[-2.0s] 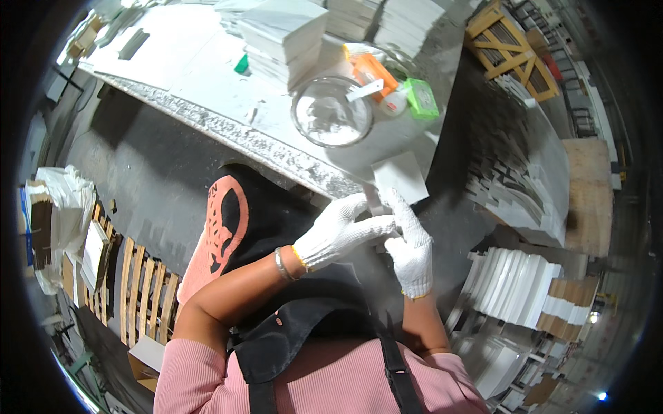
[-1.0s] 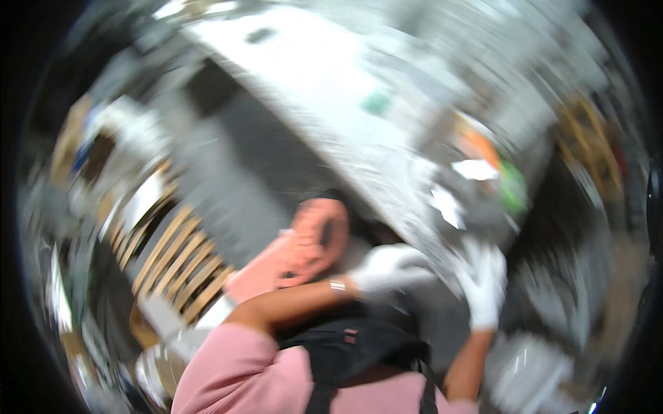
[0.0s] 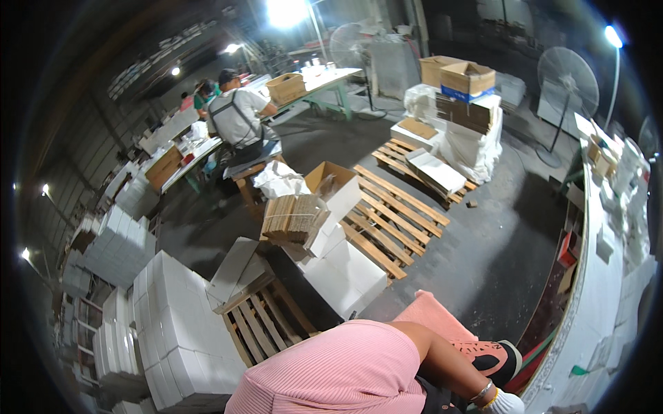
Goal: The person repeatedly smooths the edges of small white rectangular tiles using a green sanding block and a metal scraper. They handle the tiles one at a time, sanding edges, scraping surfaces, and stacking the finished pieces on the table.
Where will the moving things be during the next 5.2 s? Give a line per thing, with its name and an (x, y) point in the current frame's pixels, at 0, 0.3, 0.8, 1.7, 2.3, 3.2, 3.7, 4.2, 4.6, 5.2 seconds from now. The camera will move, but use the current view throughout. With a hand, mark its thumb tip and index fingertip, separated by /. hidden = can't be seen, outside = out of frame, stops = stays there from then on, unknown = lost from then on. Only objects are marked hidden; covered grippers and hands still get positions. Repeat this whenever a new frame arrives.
left hand: outside outside/(517, 412) outside outside outside stops
right hand: (494, 380)/(512, 367) (487, 363)/(502, 348) (494, 367)/(505, 354) outside outside unknown

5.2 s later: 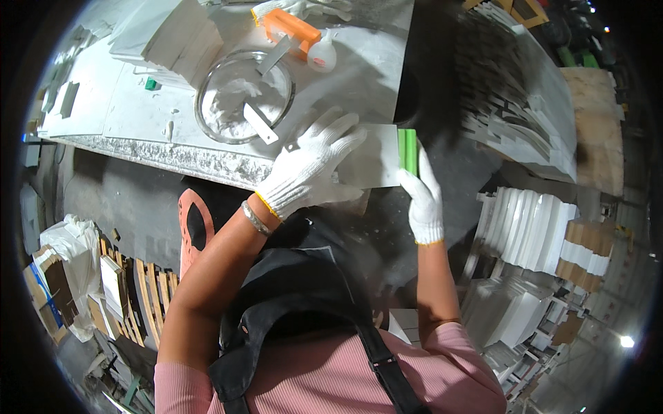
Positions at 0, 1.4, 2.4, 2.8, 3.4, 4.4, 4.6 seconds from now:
green sanding block: (408, 153) (408, 148) (402, 159) (419, 172) (410, 157) (409, 153) (408, 168)
left hand: (351, 191)/(358, 132) (354, 189)/(361, 132) (348, 186)/(358, 131) (356, 201)/(346, 143) (356, 198)/(370, 134) stops
right hand: (403, 174)/(412, 143) (408, 169)/(416, 140) (399, 182)/(414, 147) (429, 180)/(423, 158) (404, 170)/(420, 148) (406, 166)/(424, 145) (402, 178)/(428, 152)

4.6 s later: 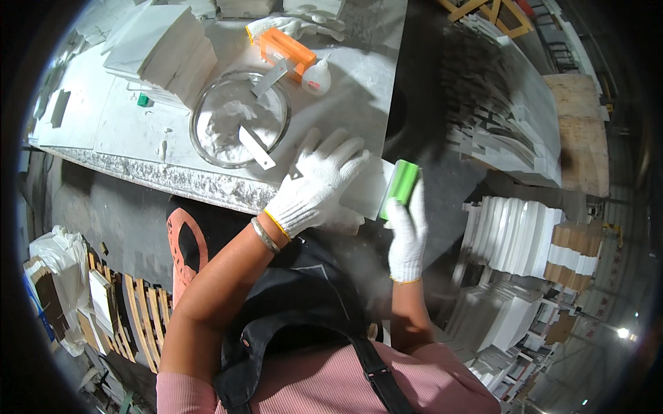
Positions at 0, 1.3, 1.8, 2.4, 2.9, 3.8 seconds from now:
small white marble tile: (363, 185) (359, 183) (370, 195) (343, 243) (333, 270) (321, 252)
green sanding block: (400, 188) (356, 80) stops
left hand: (352, 219)/(365, 155) (349, 213)/(361, 155) (359, 218)/(333, 146) (336, 247)/(342, 225) (325, 264)/(337, 250) (301, 242)/(316, 233)
right hand: (394, 198)/(418, 171) (386, 139)/(411, 116) (389, 189)/(393, 179) (409, 203)/(412, 188) (412, 197)/(418, 167) (374, 232)/(355, 204)

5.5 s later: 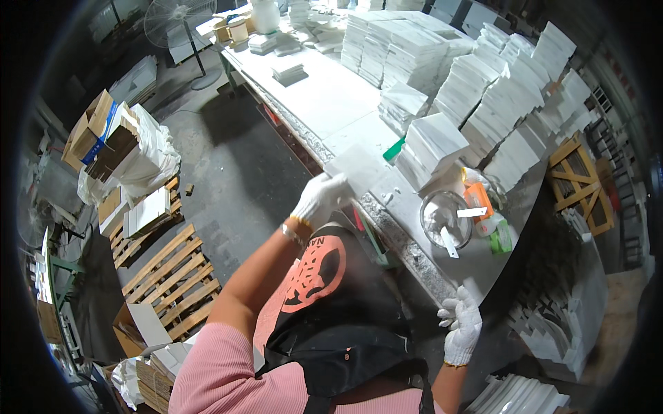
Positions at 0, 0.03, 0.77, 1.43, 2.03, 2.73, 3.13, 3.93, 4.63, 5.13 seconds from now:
small white marble tile: (354, 170) (354, 164) (358, 149) stops
small white marble tile: (437, 140) (437, 140) (437, 140) (441, 137) (460, 263) (437, 298) (430, 316) (419, 306) (424, 297) (419, 285)
left hand: (347, 179)/(352, 184) (342, 168)/(347, 173) (399, 213)/(390, 209) (458, 157)/(437, 119) (448, 294)/(451, 237) (426, 303)/(433, 293) (420, 313)/(428, 305) (413, 300)/(419, 293) (411, 293)/(415, 291) (409, 285)/(421, 276)
right hand: (462, 304)/(461, 291) (461, 304)/(460, 291) (462, 311)/(462, 299) (461, 317)/(460, 306) (483, 304)/(463, 288) (454, 312)/(453, 297) (464, 293)/(452, 291) (436, 327)/(429, 321) (435, 325)/(442, 309) (428, 311)/(439, 294)

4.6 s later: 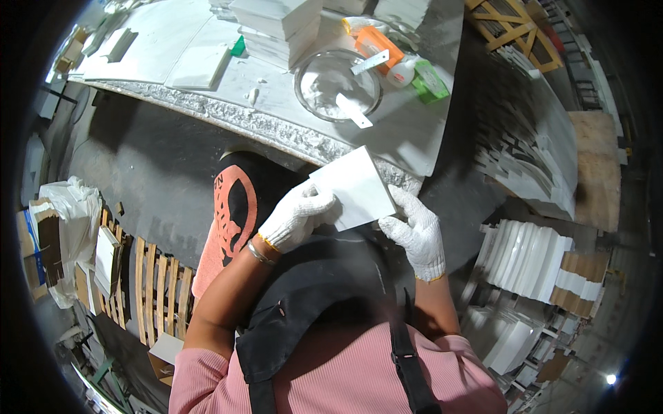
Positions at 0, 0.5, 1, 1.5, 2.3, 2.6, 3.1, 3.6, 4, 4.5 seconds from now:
small white marble tile: (353, 189) (337, 180) (329, 168) (324, 153) (319, 137) stops
left hand: (331, 196)/(339, 186) (318, 190)/(337, 166) (297, 179)/(306, 157) (304, 151)/(311, 137) (301, 132)/(308, 123) stops
right hand: (382, 221)/(384, 194) (361, 209)/(367, 183) (364, 180)/(360, 157) (384, 134)/(380, 124) (392, 113)/(387, 103) (380, 109)/(375, 100) (387, 113)/(381, 103) (382, 118)/(377, 105) stops

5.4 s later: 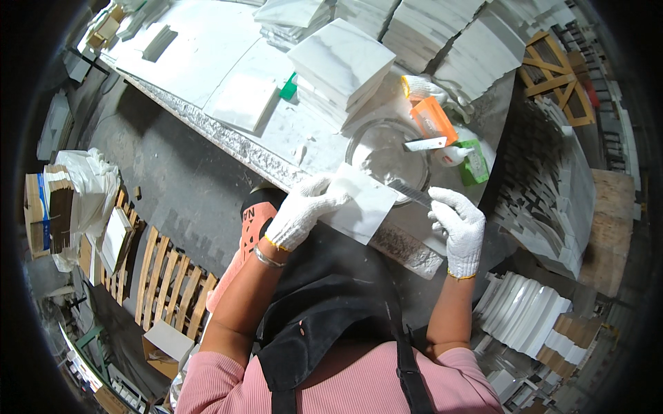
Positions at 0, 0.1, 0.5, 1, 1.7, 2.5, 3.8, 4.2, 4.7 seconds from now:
small white marble tile: (358, 204) (357, 203) (354, 202) (357, 203) (360, 202) (361, 201) (360, 202) (358, 203) (364, 183)
small white glue bottle: (452, 156) (452, 156) (452, 156) (459, 180) (423, 200) (422, 199) (425, 198) (467, 172) (453, 158)
left hand: (345, 196)/(348, 187) (343, 198)/(346, 187) (338, 199)/(345, 186) (344, 197)/(348, 188) (347, 198)/(349, 187) (350, 195)/(351, 186) (350, 194)/(351, 186) (346, 197)/(349, 188) (343, 180)/(350, 165)
right hand: (438, 205)/(434, 190) (440, 201)/(437, 188) (454, 176)/(469, 168) (446, 184)/(454, 165) (412, 210)/(414, 189) (410, 208)/(412, 189) (418, 206)/(420, 185) (462, 175)/(471, 165) (453, 168)/(461, 151)

